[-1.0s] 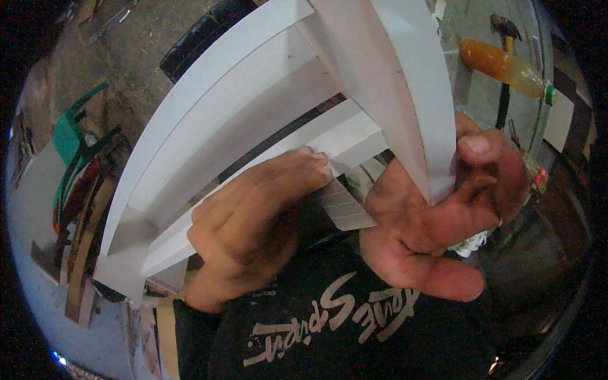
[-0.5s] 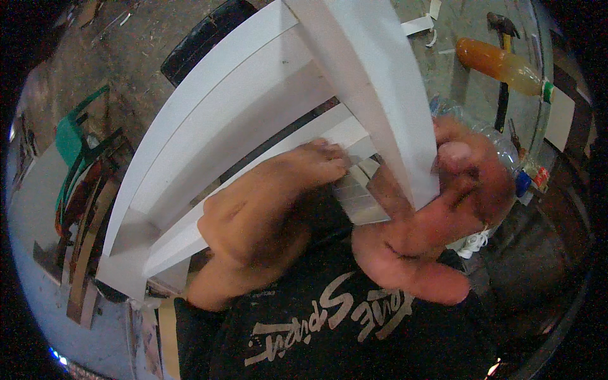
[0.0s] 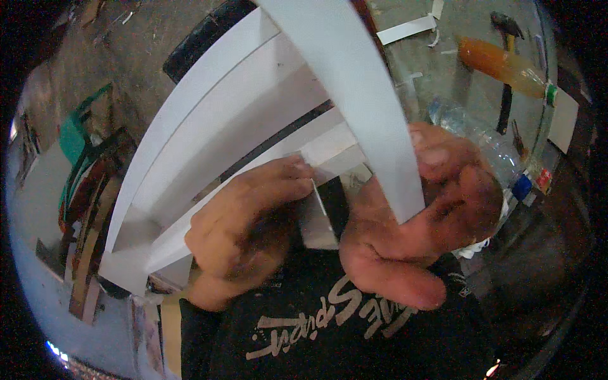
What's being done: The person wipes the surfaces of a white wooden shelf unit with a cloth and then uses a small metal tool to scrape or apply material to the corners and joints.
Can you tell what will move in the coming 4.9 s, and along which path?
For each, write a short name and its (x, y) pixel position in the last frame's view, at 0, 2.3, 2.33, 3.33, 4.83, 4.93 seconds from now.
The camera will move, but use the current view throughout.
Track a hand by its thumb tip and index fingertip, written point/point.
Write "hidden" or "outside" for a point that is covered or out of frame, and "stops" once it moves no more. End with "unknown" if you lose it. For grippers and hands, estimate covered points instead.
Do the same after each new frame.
metal snap-off cutter blade: (317, 217) (364, 213) (359, 215) (408, 201) (171, 180) (212, 176)
white wooden shelf unit: (252, 114) (283, 105) (282, 99) (301, 90) (343, 91) (320, 85)
left hand: (294, 195)/(295, 185) (335, 204)/(337, 183) (330, 204)/(332, 184) (343, 200)/(366, 173) (205, 162)/(169, 143) (220, 164)/(203, 146)
right hand: (437, 307)/(472, 171) (423, 326)/(495, 210) (421, 327)/(493, 212) (428, 334)/(515, 237) (430, 211)/(469, 188) (406, 196)/(435, 177)

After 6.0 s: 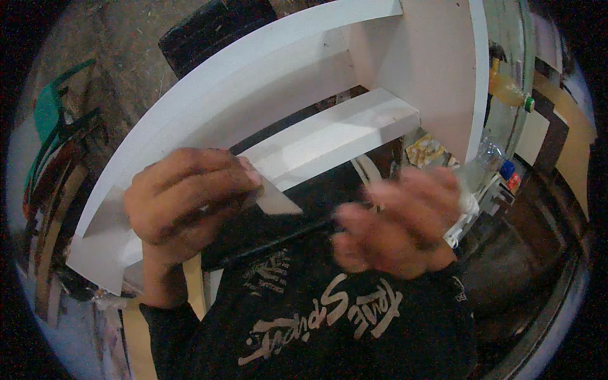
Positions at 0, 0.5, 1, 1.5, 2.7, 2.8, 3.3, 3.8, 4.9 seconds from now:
metal snap-off cutter blade: (273, 199) (333, 206) (350, 178) (359, 186) (380, 170) (367, 175) (282, 245) (334, 226) (376, 174)
white wooden shelf unit: (280, 104) (299, 83) (288, 88) (278, 100) (264, 101) (268, 100) (250, 124) (245, 111) (238, 108)
left hand: (244, 185)/(248, 168) (298, 195)/(309, 172) (308, 172)/(323, 150) (310, 170)/(326, 156) (332, 161)/(349, 143) (321, 165)/(331, 148) (258, 232)/(258, 216) (291, 212)/(295, 195) (328, 152)/(344, 143)
right hand: (333, 240)/(343, 209) (514, 159)/(536, 110) (494, 154)/(515, 98) (484, 188)/(504, 106) (478, 192)/(505, 106) (481, 187)/(505, 103) (472, 233)/(496, 131) (467, 272)/(519, 155) (464, 265)/(509, 137)

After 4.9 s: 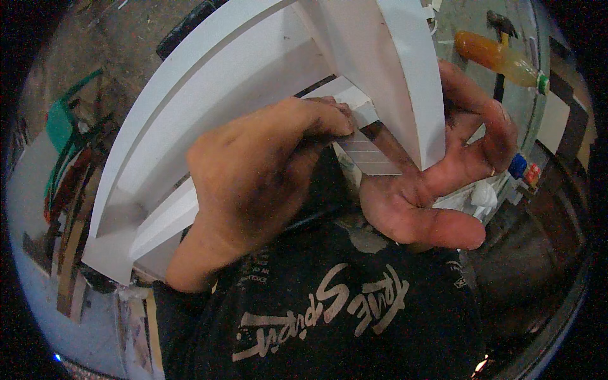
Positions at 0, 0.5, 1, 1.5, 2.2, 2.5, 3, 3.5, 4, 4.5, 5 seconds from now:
metal snap-off cutter blade: (366, 154) (390, 154) (398, 149) (403, 150) (235, 74) (145, 165) (151, 170) (143, 165) (139, 166) (134, 169) (133, 166)
white wooden shelf unit: (242, 95) (243, 90) (243, 80) (244, 82) (222, 87) stops
left hand: (319, 133)/(331, 123) (328, 143)/(347, 124) (327, 135)/(354, 119) (336, 136)/(361, 124) (246, 94)/(233, 78) (154, 163)/(143, 162) (154, 173)/(145, 171) (151, 169)/(142, 164) (146, 173)/(137, 170) stops
right hand: (461, 255)/(506, 115) (455, 255)/(519, 156) (443, 255)/(520, 147) (448, 258)/(523, 156) (442, 206)/(496, 131) (399, 123)/(388, 83) (415, 105)/(397, 79) (392, 71)/(391, 65) (412, 85)/(411, 76) (405, 120)/(393, 90) (366, 123)/(360, 96)

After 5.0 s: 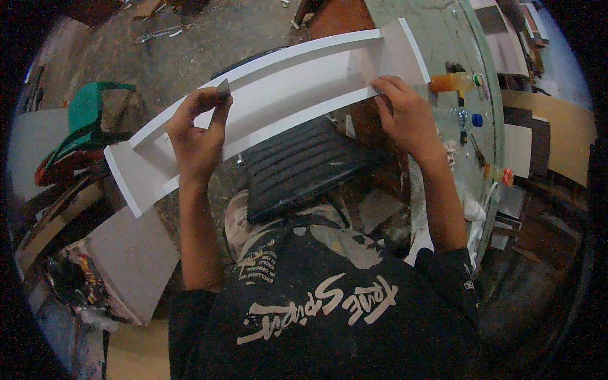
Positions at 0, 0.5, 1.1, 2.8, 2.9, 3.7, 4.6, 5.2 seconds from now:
metal snap-off cutter blade: (223, 89) (224, 86) (297, 112) (375, 118) (377, 118) (393, 122) (328, 31) (203, 72)
white wooden shelf unit: (274, 97) (274, 97) (274, 97) (310, 97) (309, 97) (304, 100) (303, 93) (303, 93)
left hand: (226, 100)/(221, 93) (228, 98)/(223, 91) (292, 116)/(298, 103) (352, 119)/(366, 108) (353, 119)/(367, 108) (378, 115)/(388, 104) (335, 42)/(322, 28) (208, 78)/(192, 72)
right hand: (381, 98)/(376, 83) (364, 103)/(361, 87) (386, 109)/(391, 98) (429, 122)/(428, 92) (428, 122)/(426, 93) (429, 144)/(412, 99) (374, 140)/(381, 97) (347, 133)/(348, 97)

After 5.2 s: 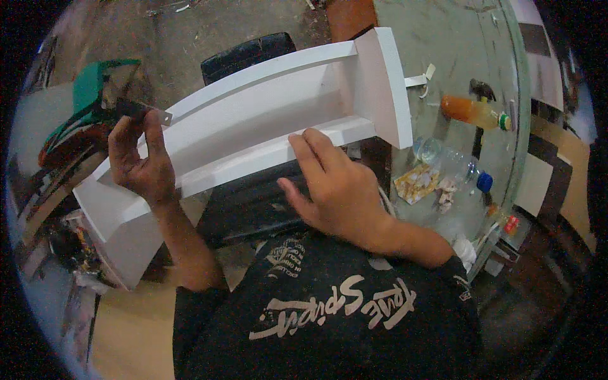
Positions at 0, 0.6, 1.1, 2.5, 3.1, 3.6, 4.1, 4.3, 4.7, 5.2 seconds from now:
metal snap-off cutter blade: (143, 112) (140, 110) (141, 106) (170, 119) (225, 107) (219, 139) (199, 157) (143, 181) (120, 209) (102, 216)
white wooden shelf unit: (258, 122) (258, 122) (258, 122) (258, 122) (258, 122) (198, 127) (173, 151) (153, 166) (132, 178) (172, 161)
left hand: (149, 118)/(131, 115) (150, 116)/(134, 112) (149, 115)/(132, 111) (173, 144)/(168, 137) (103, 222)/(83, 242) (113, 213)/(101, 217) (106, 211)/(97, 217) (109, 216)/(100, 222) (107, 242)/(97, 220) (70, 163)/(94, 136)
right hand: (292, 185)/(299, 142) (257, 202)/(252, 152) (330, 156)/(320, 130) (202, 148)/(203, 128) (261, 137)/(260, 129) (238, 116)/(240, 110) (190, 127)/(189, 122) (131, 162)/(129, 158) (112, 199)/(109, 189) (103, 215)/(96, 205)

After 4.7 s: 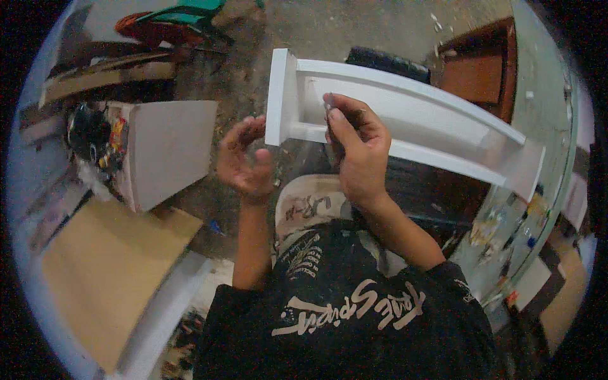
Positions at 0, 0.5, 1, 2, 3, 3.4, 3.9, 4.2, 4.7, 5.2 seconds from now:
metal snap-off cutter blade: (330, 128) (286, 118) (297, 121) (289, 124) (283, 127) (282, 128) (281, 130) (283, 132) (276, 132) (281, 143)
white wooden shelf unit: (409, 119) (385, 123) (383, 124) (373, 132) (359, 129) (358, 127) (357, 126) (358, 126) (357, 128) (355, 122)
left hand: (256, 152)/(241, 117) (244, 31)/(296, 33) (265, 36)/(302, 55) (266, 33)/(301, 52) (267, 24)/(299, 46) (273, 24)/(302, 46) (274, 22)/(304, 42) (275, 21)/(305, 41) (268, 20)/(299, 37) (265, 25)/(305, 42)
right hand: (333, 112)/(326, 99) (288, 118)/(286, 100) (297, 129)/(302, 106) (291, 135)/(302, 115) (287, 137)/(296, 124) (284, 137)/(294, 125) (284, 143)/(291, 131) (289, 140)/(293, 132) (286, 143)/(289, 133) (288, 138)/(293, 120)

